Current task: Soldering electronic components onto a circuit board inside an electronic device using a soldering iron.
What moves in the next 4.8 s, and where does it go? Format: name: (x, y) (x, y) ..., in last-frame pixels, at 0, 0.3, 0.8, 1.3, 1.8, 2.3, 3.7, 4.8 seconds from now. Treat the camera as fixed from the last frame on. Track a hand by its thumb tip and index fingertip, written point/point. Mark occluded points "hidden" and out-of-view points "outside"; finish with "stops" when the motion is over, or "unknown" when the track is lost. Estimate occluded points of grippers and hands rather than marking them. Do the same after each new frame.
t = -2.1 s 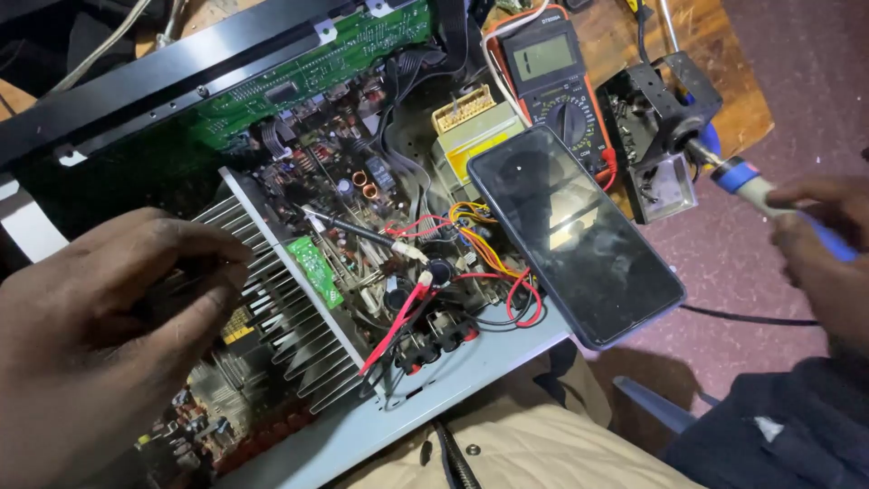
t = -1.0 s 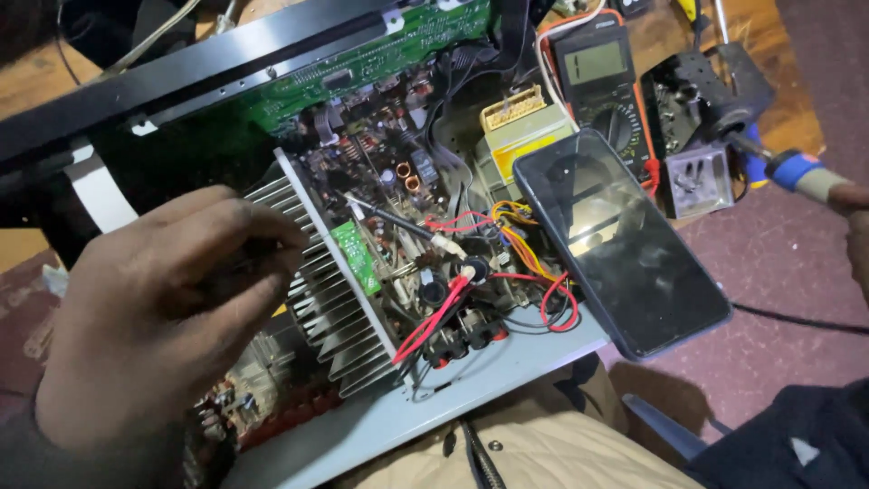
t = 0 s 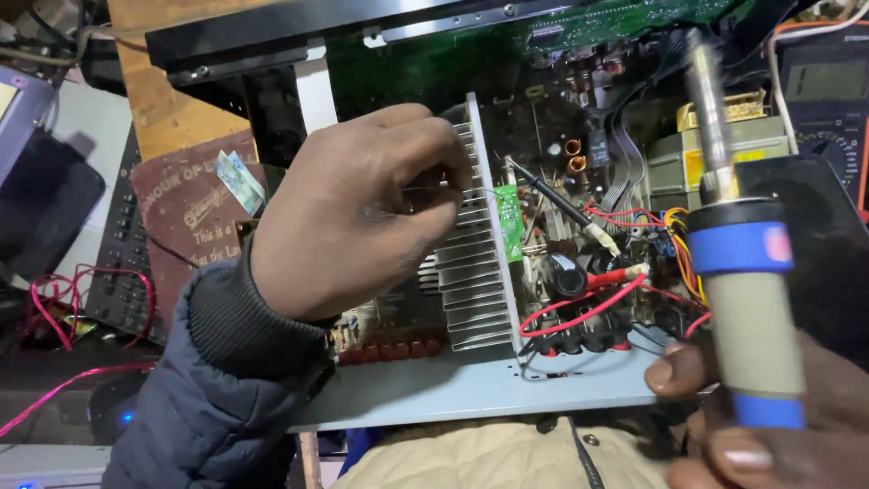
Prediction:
blue and grey soldering iron: (741, 251) (635, 216) (645, 328) (641, 330) (629, 322) (635, 321) (651, 318) (652, 318)
thin solder wire: (468, 190) (458, 193) (455, 193) (451, 193) (450, 194) (451, 192) (463, 194) (457, 200)
right hand: (658, 405)/(612, 360) (680, 321)/(680, 271) (714, 432)/(697, 407) (692, 394)/(725, 408) (729, 446)/(686, 387) (733, 429)/(693, 382) (780, 419)/(721, 379) (783, 422)/(727, 374)

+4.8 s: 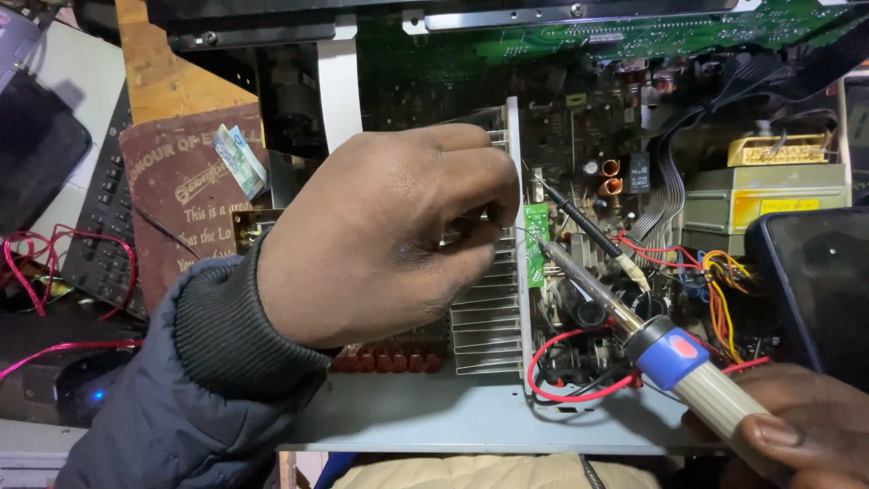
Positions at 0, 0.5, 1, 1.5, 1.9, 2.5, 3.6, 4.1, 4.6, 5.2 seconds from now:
blue and grey soldering iron: (672, 357) (699, 320) (732, 274) (738, 307) (744, 282) (770, 291) (790, 319) (703, 302) (706, 303) (670, 372)
thin solder wire: (500, 224) hidden hidden hidden hidden hidden hidden hidden (492, 235) (502, 243)
red multimeter probe: (640, 321) (640, 321) (640, 321) (644, 330) (651, 320) (671, 324) (648, 344) (628, 358) (669, 374) (669, 374)
black multimeter probe: (588, 227) (588, 227) (588, 227) (588, 227) (588, 227) (588, 227) (593, 242) (608, 244) stops
left hand: (480, 228)/(481, 234) (474, 244)/(498, 239) (490, 372)/(587, 370) (539, 405)/(646, 394) (572, 410)/(663, 385) (602, 386)/(667, 344) (604, 404)/(705, 404) (592, 442)/(657, 448) (536, 262)/(535, 237) (466, 256)/(485, 248)

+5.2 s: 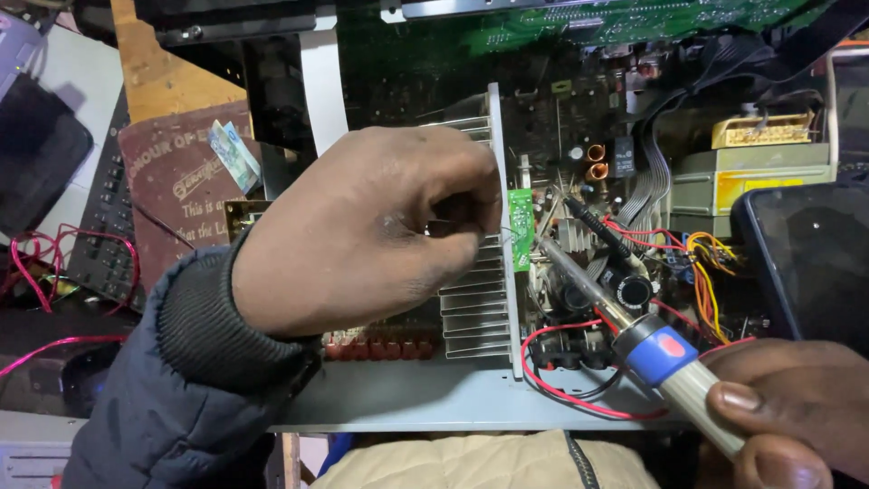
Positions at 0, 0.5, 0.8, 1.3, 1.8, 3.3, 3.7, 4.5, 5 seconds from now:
blue and grey soldering iron: (660, 355) (650, 351) (648, 353) (647, 353) (647, 352) (641, 351) (640, 351) (639, 353) (644, 360)
right hand: (784, 451)/(729, 393) (759, 442)/(715, 388) (751, 436)/(709, 388) (757, 439)/(709, 385) (757, 430)/(710, 385) (735, 428)/(697, 384) (742, 423)/(704, 390) (724, 417)/(696, 386) (729, 448)/(690, 393)

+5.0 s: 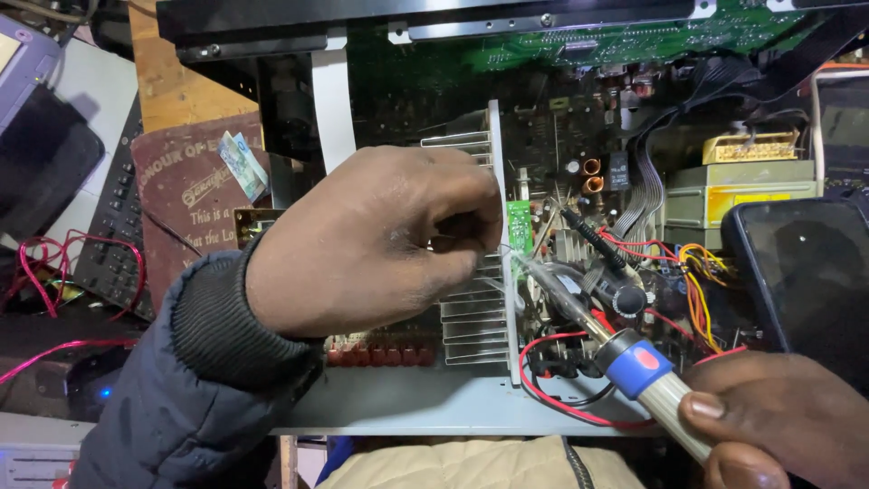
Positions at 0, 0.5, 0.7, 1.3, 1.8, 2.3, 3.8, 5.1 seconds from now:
blue and grey soldering iron: (638, 368) (636, 364) (634, 361) (633, 360) (639, 358) (644, 350) (634, 344) (633, 343)
thin solder wire: (492, 244) (502, 245) (499, 244) (500, 244) (500, 241) (501, 238) (501, 221) (503, 225)
right hand: (721, 454)/(683, 400) (723, 442)/(690, 394) (720, 419)/(686, 393) (711, 413)/(687, 391) (728, 430)/(692, 392) (742, 420)/(699, 389) (725, 407)/(685, 376) (722, 403)/(686, 378)

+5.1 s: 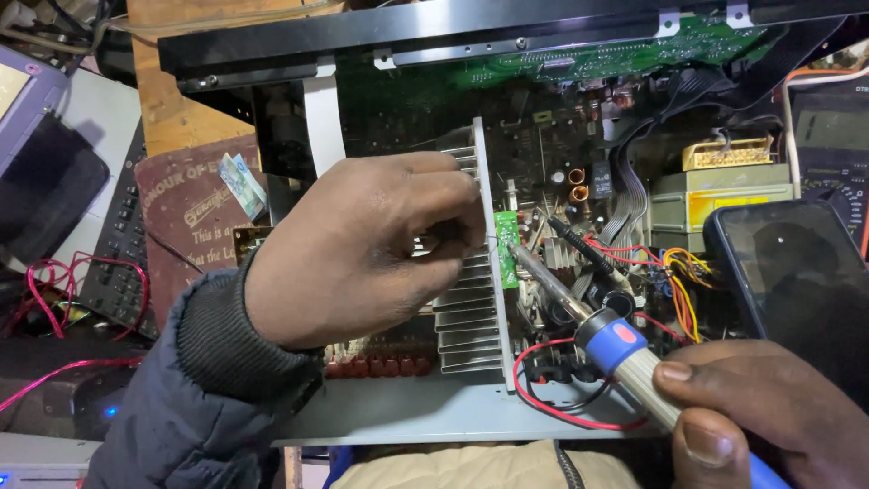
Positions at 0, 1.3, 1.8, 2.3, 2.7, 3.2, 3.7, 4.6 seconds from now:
blue and grey soldering iron: (615, 345) (621, 345) (615, 347) (626, 356) (633, 355) (623, 362) stops
thin solder wire: (483, 235) (482, 237) (482, 238) (486, 247) (491, 256) (489, 257) (486, 264) (482, 252)
left hand: (449, 256)/(454, 259) (448, 256)/(459, 258) (442, 259)/(455, 258) (440, 262)/(451, 265) (451, 262)/(460, 272) (456, 268)/(464, 277) (442, 277)/(448, 286) (438, 263)/(440, 275)
right hand: (700, 400)/(667, 377) (705, 403)/(671, 378) (697, 399)/(666, 378) (719, 408)/(674, 385) (729, 417)/(682, 387) (715, 423)/(671, 396) (706, 420)/(667, 395) (721, 426)/(675, 393)

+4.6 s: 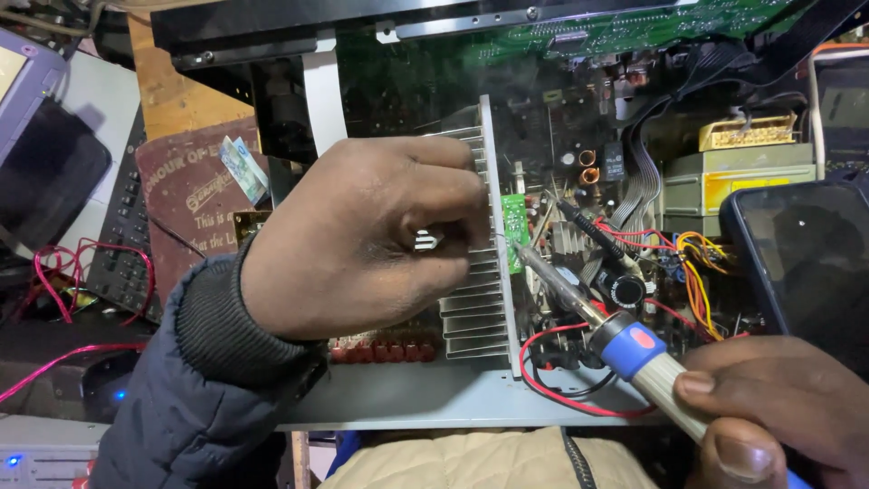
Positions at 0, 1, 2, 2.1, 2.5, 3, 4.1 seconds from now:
blue and grey soldering iron: (633, 349) (751, 429) outside outside (677, 301) (669, 373) (631, 362)
left hand: (446, 248)/(448, 260) (493, 235)/(486, 247) (464, 235)/(484, 235) (467, 232)/(483, 235) (473, 220)/(486, 217) (442, 238)/(451, 240) (448, 241)/(452, 244)
right hand: (739, 417)/(690, 383) outside outside outside/(840, 433) (657, 392)/(684, 349) (693, 412)/(719, 427) (671, 423)/(659, 401)

